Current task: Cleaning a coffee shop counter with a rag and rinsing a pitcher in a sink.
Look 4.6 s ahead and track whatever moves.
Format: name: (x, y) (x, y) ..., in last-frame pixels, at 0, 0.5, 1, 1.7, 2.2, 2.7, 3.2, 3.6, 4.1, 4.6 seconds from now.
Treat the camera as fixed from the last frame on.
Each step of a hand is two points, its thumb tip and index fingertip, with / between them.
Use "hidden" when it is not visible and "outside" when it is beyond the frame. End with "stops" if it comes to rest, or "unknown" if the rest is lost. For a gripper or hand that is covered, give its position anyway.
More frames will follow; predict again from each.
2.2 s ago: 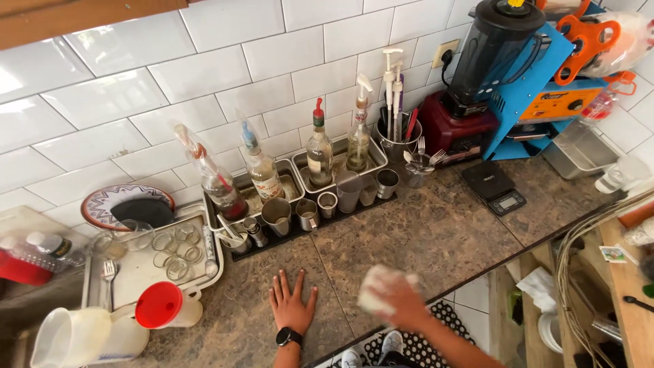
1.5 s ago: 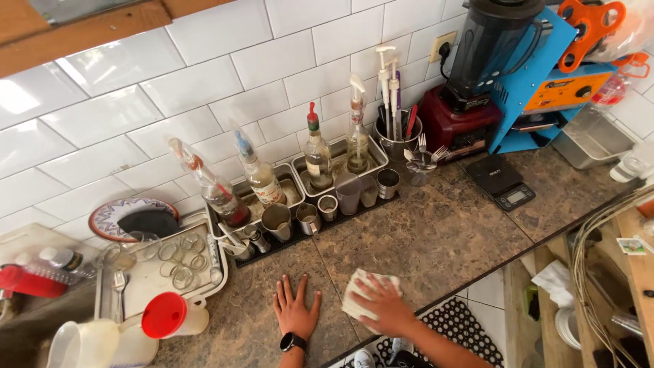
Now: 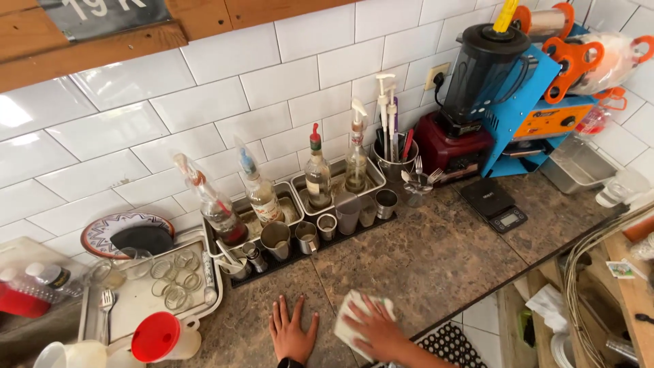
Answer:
white and green checked rag: (364, 321) (418, 263) (420, 287) (409, 303) (458, 267) (487, 273) (468, 285) (421, 287) (430, 267) (314, 315)
right hand: (356, 327)/(348, 305) (403, 269)/(413, 250) (404, 296)/(405, 275) (400, 320)/(393, 295) (439, 274)/(446, 255) (467, 282)/(472, 262) (453, 302)/(449, 278) (413, 303)/(412, 277) (412, 269)/(422, 253) (400, 280)/(405, 260)

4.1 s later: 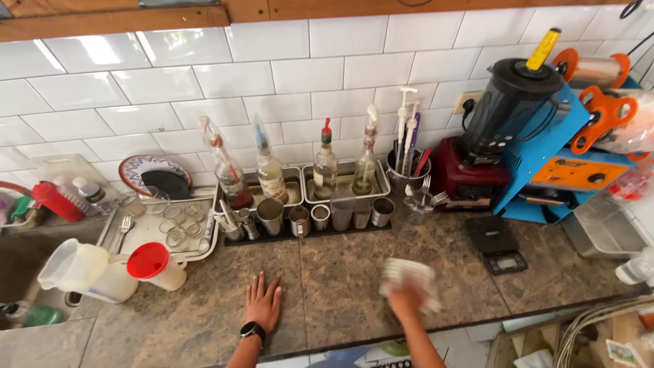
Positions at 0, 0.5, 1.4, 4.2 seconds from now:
white and green checked rag: (410, 283) (287, 290) (282, 304) (320, 272)
left hand: (280, 290)/(276, 275) (287, 294)/(277, 275) (306, 314)/(296, 280) (344, 283)/(335, 256)
right hand: (391, 279)/(407, 268) (376, 285)/(387, 269) (373, 283)/(386, 269) unknown

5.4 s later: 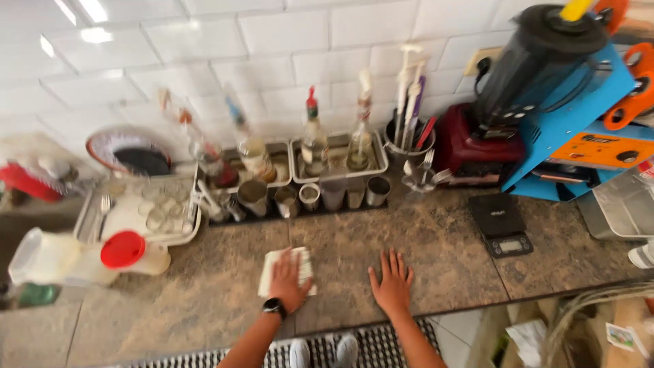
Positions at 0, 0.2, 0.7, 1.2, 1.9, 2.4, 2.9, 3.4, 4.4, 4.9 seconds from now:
white and green checked rag: (287, 272) (294, 285) (240, 275) (259, 300) (267, 296) (260, 258) (244, 266) (260, 302) (252, 277) (275, 284)
left hand: (307, 276)/(292, 250) (314, 302)/(308, 270) (270, 276)/(252, 253) (281, 315)/(279, 284) (285, 311)/(285, 280) (282, 272)/(277, 245) (271, 277)/(264, 250) (283, 320)/(283, 286) (272, 288)/(270, 263) (284, 297)/(283, 286)
right hand: (370, 268)/(383, 250) (373, 267)/(385, 251) (374, 271)/(386, 254) (372, 267)/(384, 251) (374, 268)/(386, 252) (371, 269)/(384, 254) (373, 267)/(385, 250) (375, 269)/(388, 252) (372, 267)/(385, 250) (334, 283)/(340, 269)

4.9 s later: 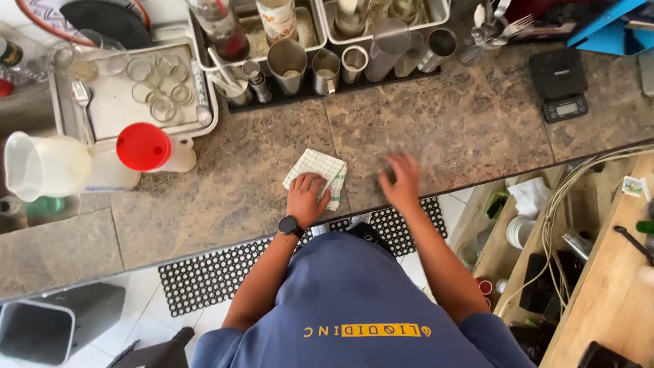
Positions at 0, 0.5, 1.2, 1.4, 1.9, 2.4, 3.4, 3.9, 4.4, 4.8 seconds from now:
white and green checked rag: (317, 176) (325, 189) (356, 179) (362, 179) (365, 188) (350, 191) (370, 134) (352, 169) (339, 161) (337, 163)
left hand: (329, 189)/(326, 178) (317, 184)/(321, 179) (310, 162)/(316, 153) (326, 167)/(333, 156) (369, 212)/(366, 185) (337, 182)/(345, 174) (341, 154)/(360, 149) (331, 133)/(352, 115) (323, 167)/(333, 162) (327, 192)/(332, 180)
right hand: (380, 169)/(387, 153) (342, 185)/(345, 178) (391, 175)/(394, 167) (390, 173)/(397, 165) (373, 179)/(386, 157) (365, 198)/(375, 182) (408, 156)/(397, 150) (376, 136)/(372, 112) (364, 170)/(360, 160) (349, 183)/(352, 167)

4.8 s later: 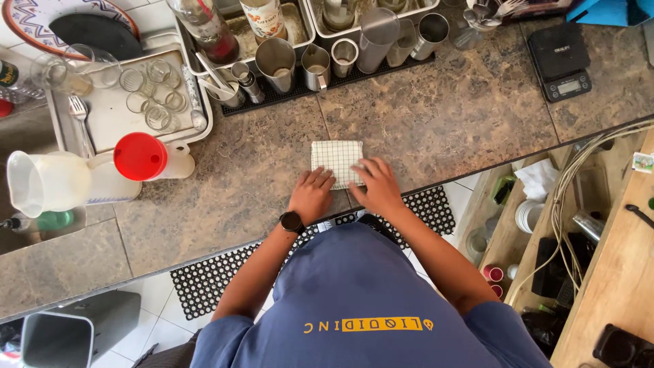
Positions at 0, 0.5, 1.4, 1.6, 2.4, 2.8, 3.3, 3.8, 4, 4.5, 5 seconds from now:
white and green checked rag: (337, 163) (337, 165) (340, 164) (342, 165) (370, 149) (407, 154) (365, 156) (370, 157) (370, 158) (371, 167) (390, 144)
left hand: (329, 192)/(334, 179) (332, 194)/(333, 180) (329, 196)/(326, 176) (306, 185)/(298, 165) (296, 182)/(284, 163) stops
right hand: (351, 182)/(353, 165) (356, 147)/(359, 151) (336, 162)/(345, 142) (327, 177)/(328, 152) (372, 162)/(380, 142) (420, 154)/(419, 141) (373, 176)/(382, 141) (389, 178)/(377, 160) (394, 183)/(377, 156) (396, 195)/(382, 180) (420, 128)/(426, 131)

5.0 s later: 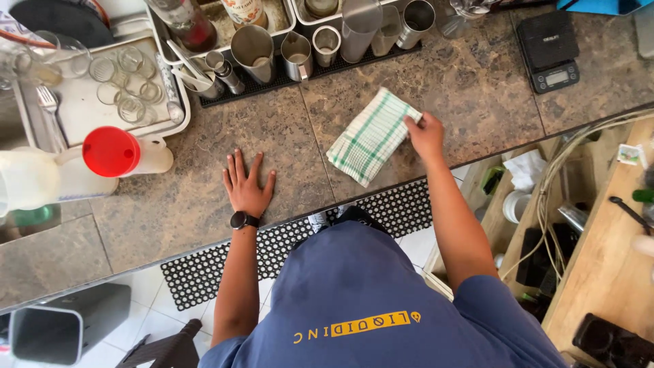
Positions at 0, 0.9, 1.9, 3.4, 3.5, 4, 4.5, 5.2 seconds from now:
white and green checked rag: (373, 136) (389, 134) (392, 137) (376, 142) (375, 142) (370, 147) (395, 117) (427, 134)
left hand: (275, 172)/(263, 153) (396, 164)/(395, 138) (399, 154)/(398, 126) (350, 160)/(354, 147) (350, 159)/(353, 148) (310, 152)/(302, 134) (300, 144)/(290, 125) (301, 142)/(288, 123)
right hand: (403, 120)/(410, 124) (425, 135)/(427, 137) (425, 132)/(432, 134) (365, 161)/(367, 143) (362, 163)/(362, 137) (351, 163)/(357, 139) (376, 137)/(380, 107) (406, 150)/(413, 122)

